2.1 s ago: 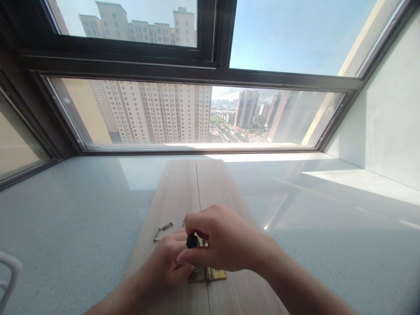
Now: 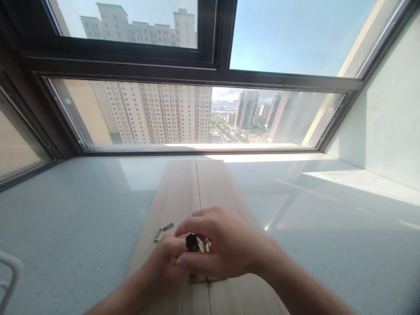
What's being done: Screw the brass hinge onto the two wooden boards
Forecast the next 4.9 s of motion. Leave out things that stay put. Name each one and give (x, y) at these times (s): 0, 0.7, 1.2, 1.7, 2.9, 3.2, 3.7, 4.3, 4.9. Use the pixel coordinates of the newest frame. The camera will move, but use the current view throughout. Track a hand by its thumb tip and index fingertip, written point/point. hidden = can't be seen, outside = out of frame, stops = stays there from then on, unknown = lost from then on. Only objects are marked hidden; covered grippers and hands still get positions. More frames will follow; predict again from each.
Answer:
right hand: (181, 263)/(178, 245) (185, 254)/(181, 242) (180, 265)/(186, 242) (181, 259)/(192, 242) (181, 260)/(187, 239) (181, 260)/(182, 247) (185, 252)/(176, 245) (186, 251)/(179, 245) (185, 249)/(182, 242)

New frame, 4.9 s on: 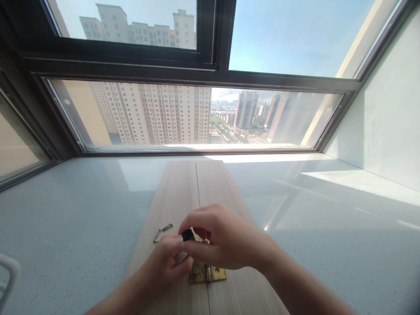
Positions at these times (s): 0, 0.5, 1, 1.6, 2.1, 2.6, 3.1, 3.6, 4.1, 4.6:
right hand: (184, 250)/(181, 242) (180, 249)/(178, 237) (182, 249)/(183, 236) (178, 259)/(181, 240) (177, 260)/(180, 240) (175, 261)/(183, 239) (175, 261)/(192, 244) (178, 259)/(187, 244) stops

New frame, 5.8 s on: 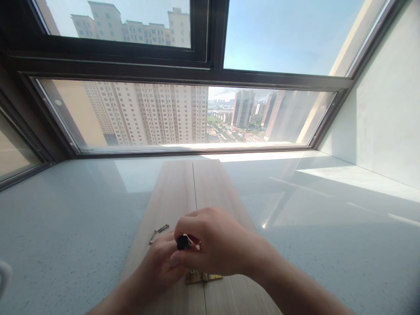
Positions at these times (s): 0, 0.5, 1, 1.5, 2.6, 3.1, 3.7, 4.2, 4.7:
right hand: (174, 261)/(180, 248) (178, 256)/(178, 247) (179, 261)/(177, 250) (176, 263)/(175, 247) (171, 266)/(177, 244) (168, 269)/(176, 243) (168, 273)/(177, 252) (167, 274)/(182, 250) (167, 276)/(185, 253)

